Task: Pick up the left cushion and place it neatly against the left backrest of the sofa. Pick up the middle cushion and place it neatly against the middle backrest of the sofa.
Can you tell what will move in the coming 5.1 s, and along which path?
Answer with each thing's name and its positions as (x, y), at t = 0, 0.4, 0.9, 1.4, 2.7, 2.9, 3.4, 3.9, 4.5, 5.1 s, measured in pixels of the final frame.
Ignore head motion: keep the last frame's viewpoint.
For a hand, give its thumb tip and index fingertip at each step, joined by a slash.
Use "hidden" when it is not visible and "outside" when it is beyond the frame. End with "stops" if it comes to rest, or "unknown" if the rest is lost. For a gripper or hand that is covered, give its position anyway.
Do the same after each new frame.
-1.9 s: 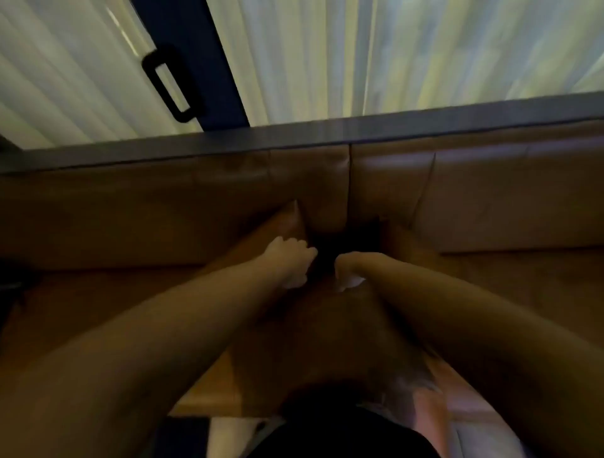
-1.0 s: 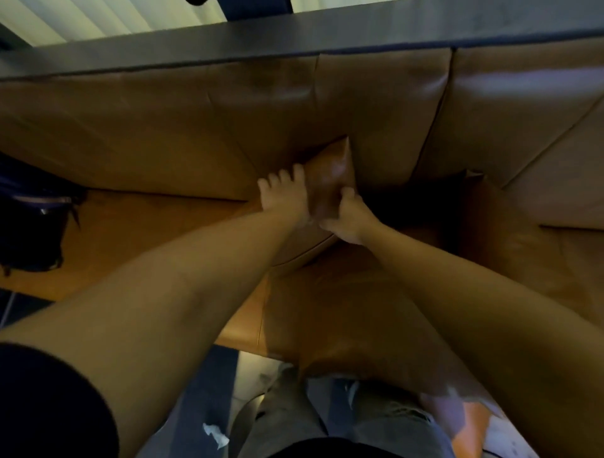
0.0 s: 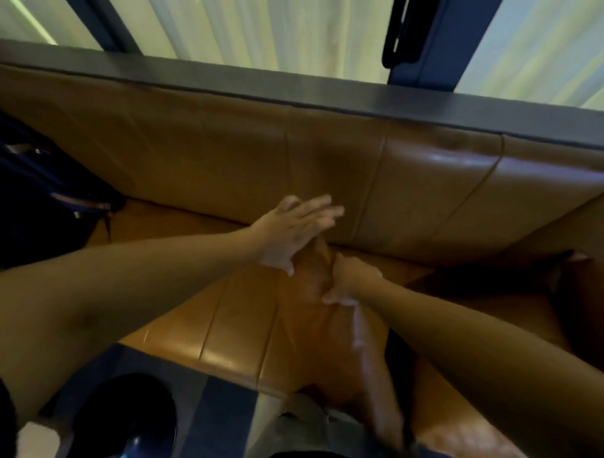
brown leather cushion: (328, 335) (277, 313) (248, 252) (245, 223) (247, 215) (251, 215) (263, 219) stops
dark brown leather cushion: (467, 397) (467, 397) hidden hidden hidden hidden hidden (475, 379) (518, 374) (428, 374)
left hand: (291, 274)/(328, 220) (236, 276)/(237, 267) (191, 220)/(191, 212) (185, 173)/(192, 173) (194, 173)/(174, 154) (242, 220)/(246, 174) unknown
right hand: (323, 295)/(337, 264) (325, 331)/(328, 279) (286, 261)/(287, 229) (286, 209)/(282, 192) (293, 219)/(300, 190) (240, 227)/(243, 186) unknown

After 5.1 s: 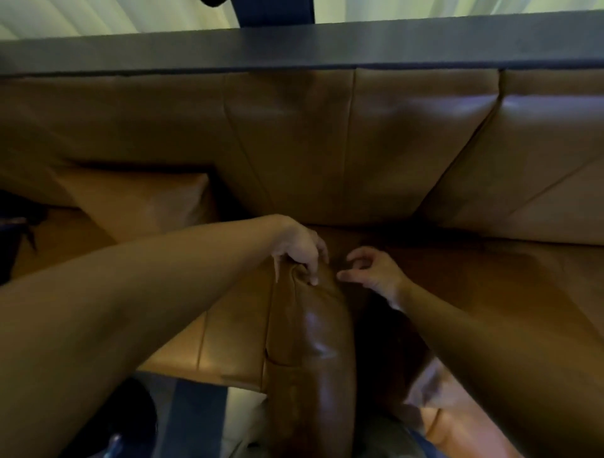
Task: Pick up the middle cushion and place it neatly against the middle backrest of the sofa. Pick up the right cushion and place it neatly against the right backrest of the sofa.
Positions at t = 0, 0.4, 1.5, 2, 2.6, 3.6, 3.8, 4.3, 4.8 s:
dark brown leather cushion: (311, 354) (306, 272) (292, 226) (295, 225) (300, 225) (293, 224) stops
tan leather cushion: (505, 316) (505, 316) (505, 316) (505, 316) (505, 316) (514, 344) (553, 353) (582, 356) (575, 235)
left hand: (313, 286)/(325, 268) (258, 250)/(301, 202) (271, 222)/(272, 170) (262, 218)/(253, 179) (217, 185)/(216, 171) (409, 250)/(404, 232) (473, 278)/(415, 258) (517, 297)/(480, 280) (474, 217)/(461, 187)
right hand: (336, 280)/(343, 266) (334, 259)/(327, 216) (305, 224)/(318, 166) (318, 215)/(343, 178) (387, 189)/(397, 182) (403, 314)/(455, 267) (420, 317)/(467, 280) (566, 322)/(585, 231) outside

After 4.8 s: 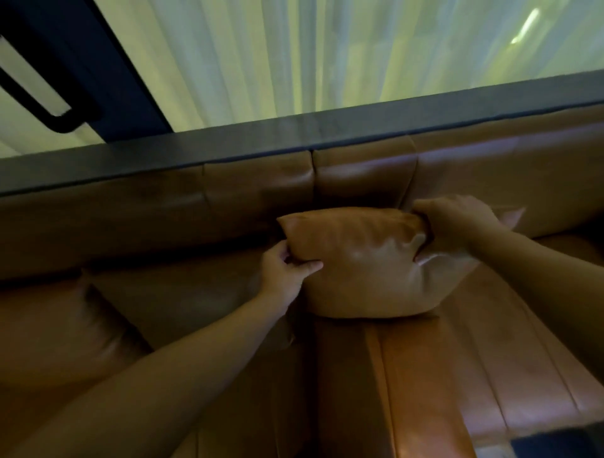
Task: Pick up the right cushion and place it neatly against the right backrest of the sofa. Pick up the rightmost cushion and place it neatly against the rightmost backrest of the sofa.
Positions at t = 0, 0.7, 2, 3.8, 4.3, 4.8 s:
tan leather cushion: (373, 264) (371, 282) (366, 269) (350, 269) stops
tan leather cushion: (392, 387) (392, 387) (392, 387) hidden (497, 411) (580, 349)
left hand: (323, 262)/(308, 241) (306, 274)/(292, 287) (359, 275)/(349, 238) (360, 311)/(355, 249) (474, 355)/(440, 312) (544, 354)/(548, 308)
right hand: (413, 266)/(415, 227) (387, 282)/(371, 256) (361, 267)/(359, 233) unknown

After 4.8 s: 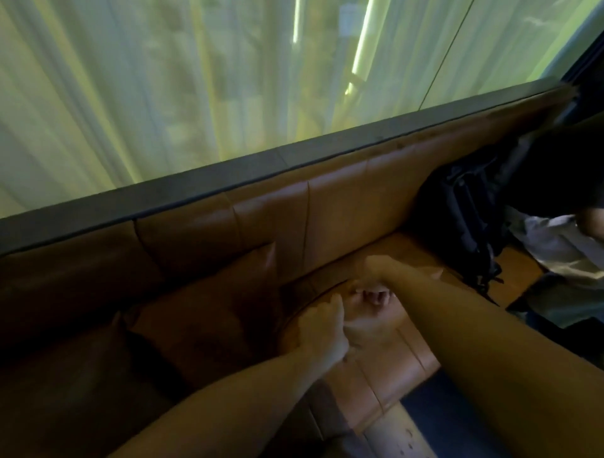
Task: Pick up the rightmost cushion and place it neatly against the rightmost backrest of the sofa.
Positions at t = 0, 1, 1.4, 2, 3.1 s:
tan leather cushion: (363, 326) (341, 260) (350, 245) (343, 249) (336, 257)
left hand: (340, 338)/(339, 303) (320, 268)/(308, 232) (348, 258)/(330, 229) (331, 253)/(318, 230) (315, 272)/(301, 239)
right hand: (352, 296)/(374, 304) (358, 246)/(343, 224) (334, 237)/(326, 217) (352, 241)/(351, 209) (346, 249)/(349, 219)

